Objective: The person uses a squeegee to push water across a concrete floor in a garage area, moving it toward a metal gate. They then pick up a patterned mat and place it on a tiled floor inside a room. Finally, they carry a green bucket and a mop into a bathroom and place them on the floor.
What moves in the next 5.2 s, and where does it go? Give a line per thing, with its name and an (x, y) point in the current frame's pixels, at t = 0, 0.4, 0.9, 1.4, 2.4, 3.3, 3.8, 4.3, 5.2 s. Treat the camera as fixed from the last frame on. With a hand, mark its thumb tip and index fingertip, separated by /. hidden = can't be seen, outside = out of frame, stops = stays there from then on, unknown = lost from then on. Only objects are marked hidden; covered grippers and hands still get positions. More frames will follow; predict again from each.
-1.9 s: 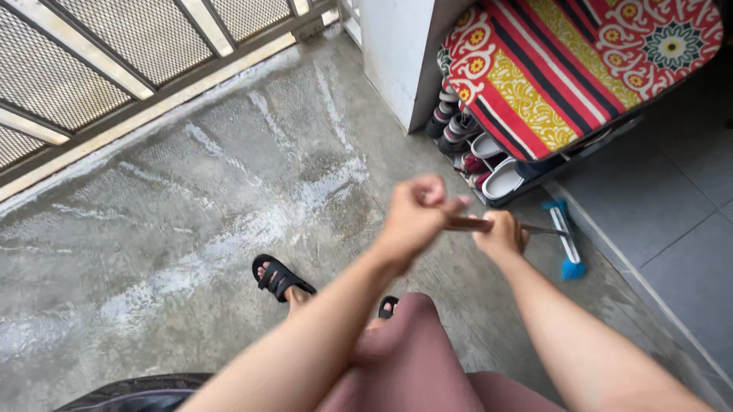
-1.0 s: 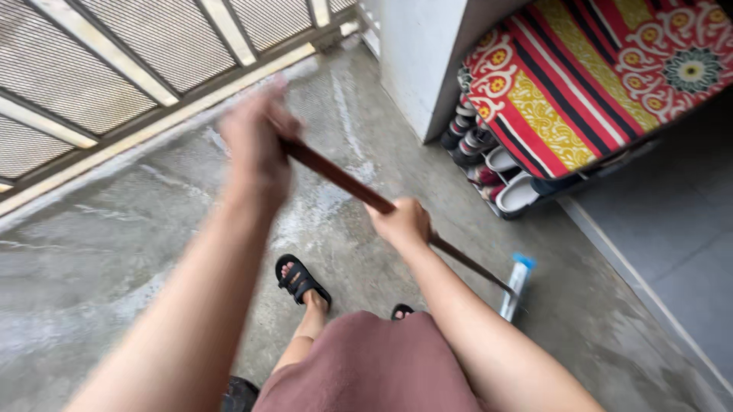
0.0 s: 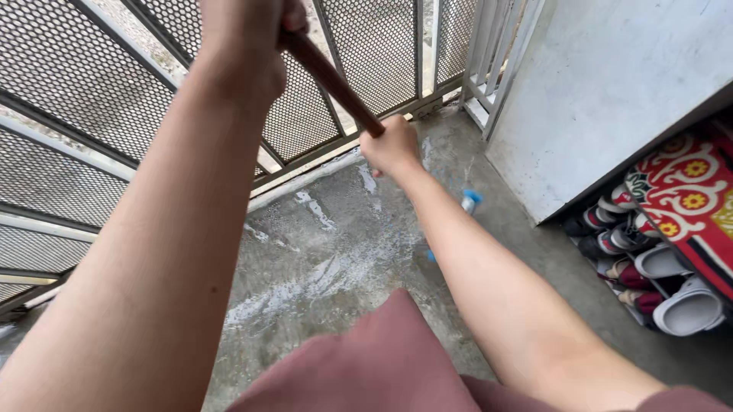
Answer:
blue floor squeegee brush with wooden handle: (364, 118) (492, 219) (430, 40) (439, 59) outside (504, 221) outside (419, 256) outside
right hand: (376, 136)/(376, 151) (490, 236)/(495, 246) (417, 73)/(422, 80) (428, 93)/(431, 105) outside (473, 224)/(471, 222) outside (413, 253)/(411, 250) outside

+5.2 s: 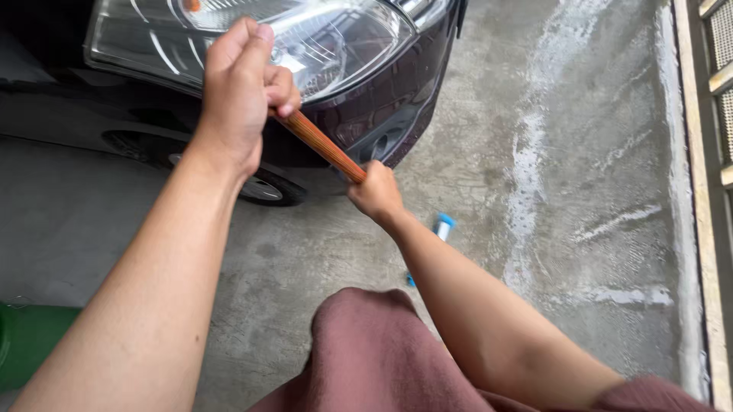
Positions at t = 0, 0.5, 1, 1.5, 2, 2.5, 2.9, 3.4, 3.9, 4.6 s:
blue floor squeegee brush with wooden handle: (349, 168) (583, 275) (457, 19) (644, 162) outside (696, 110) outside (687, 197) outside outside
left hand: (266, 16)/(270, 48) (549, 211)/(543, 222) outside (626, 90)/(621, 90) outside (711, 5)/(704, 3) outside outside/(717, 120) outside unknown
right hand: (351, 180)/(352, 177) (576, 287)/(575, 288) (419, 49)/(426, 64) (615, 189)/(615, 194) (538, 29)/(544, 29) (657, 150)/(660, 152) (581, 27)/(591, 45) (645, 233)/(660, 233) outside outside

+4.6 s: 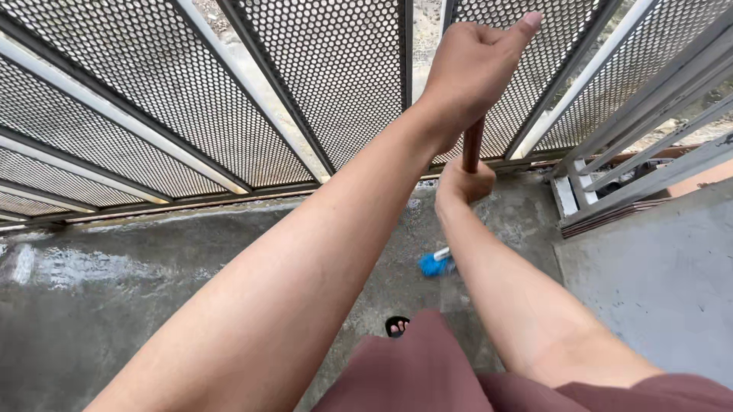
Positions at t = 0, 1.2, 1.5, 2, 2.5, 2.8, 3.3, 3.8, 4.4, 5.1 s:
blue floor squeegee brush with wooden handle: (471, 154) (462, 101) (431, 152) (478, 147) (373, 152) (228, 228) outside outside outside (57, 226)
left hand: (531, 15)/(488, 81) outside/(447, 49) (386, 3)/(371, 29) (475, 49)/(458, 83) (268, 59)/(277, 90) (27, 178)/(62, 221) outside outside outside outside
right hand: (470, 153)/(461, 166) (458, 102)/(459, 118) (426, 170)/(440, 190) (470, 177)/(480, 184) (379, 190)/(389, 182) (273, 256)/(280, 242) (52, 323)/(91, 302) outside outside (119, 229)/(127, 228)

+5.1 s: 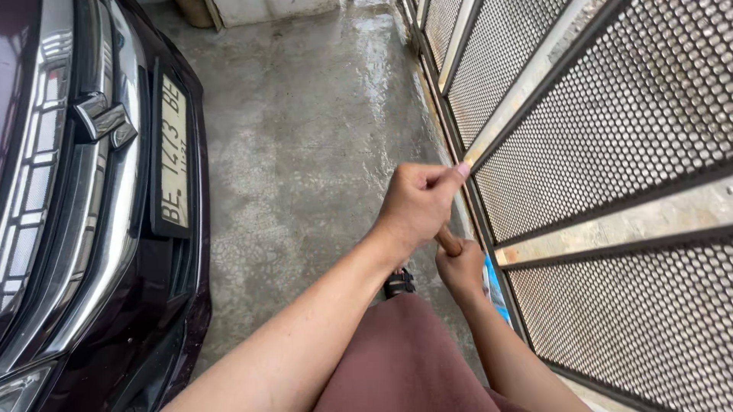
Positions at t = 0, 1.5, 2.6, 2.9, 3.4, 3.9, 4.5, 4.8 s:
blue floor squeegee brush with wooden handle: (450, 244) outside outside outside outside outside outside outside
left hand: (465, 166)/(444, 208) outside outside outside outside outside outside outside
right hand: (445, 247)/(448, 255) outside outside outside outside outside outside outside

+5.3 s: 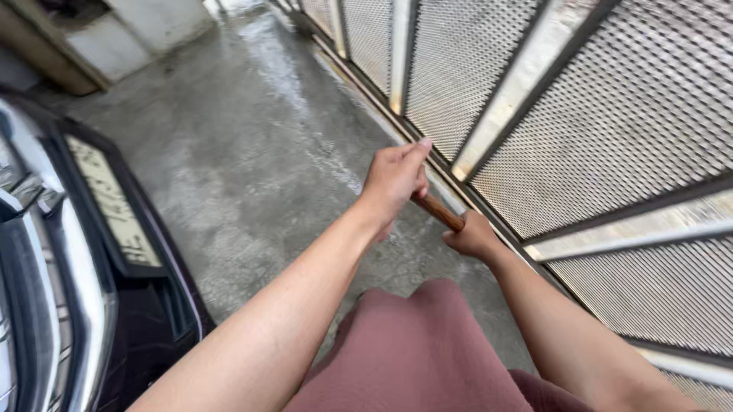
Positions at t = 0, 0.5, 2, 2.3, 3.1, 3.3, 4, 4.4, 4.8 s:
blue floor squeegee brush with wooden handle: (451, 221) (273, 70) outside outside outside outside outside outside outside
left hand: (427, 139)/(421, 175) outside/(198, 4) outside outside outside outside outside outside outside
right hand: (447, 235)/(457, 234) (291, 97)/(302, 94) outside outside outside outside outside outside outside

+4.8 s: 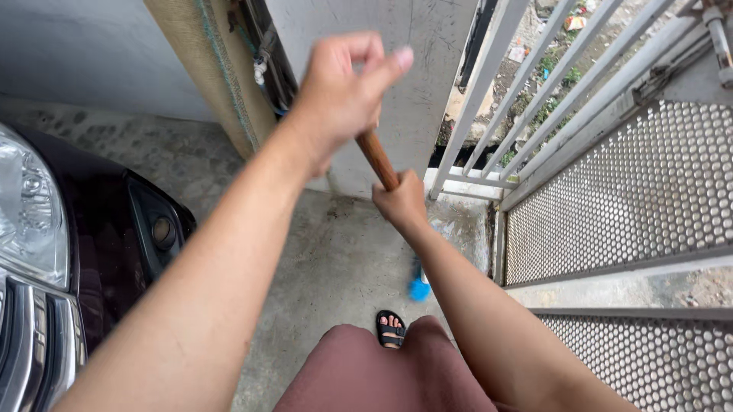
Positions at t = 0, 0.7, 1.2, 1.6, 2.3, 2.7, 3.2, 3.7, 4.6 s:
blue floor squeegee brush with wooden handle: (386, 174) (362, 268) (385, 404) outside outside outside outside outside hidden
left hand: (410, 53)/(370, 85) (352, 210)/(322, 231) (402, 338)/(379, 352) outside outside outside outside unknown
right hand: (379, 186)/(387, 193) (374, 262)/(390, 264) (395, 388)/(398, 399) outside outside outside outside outside outside

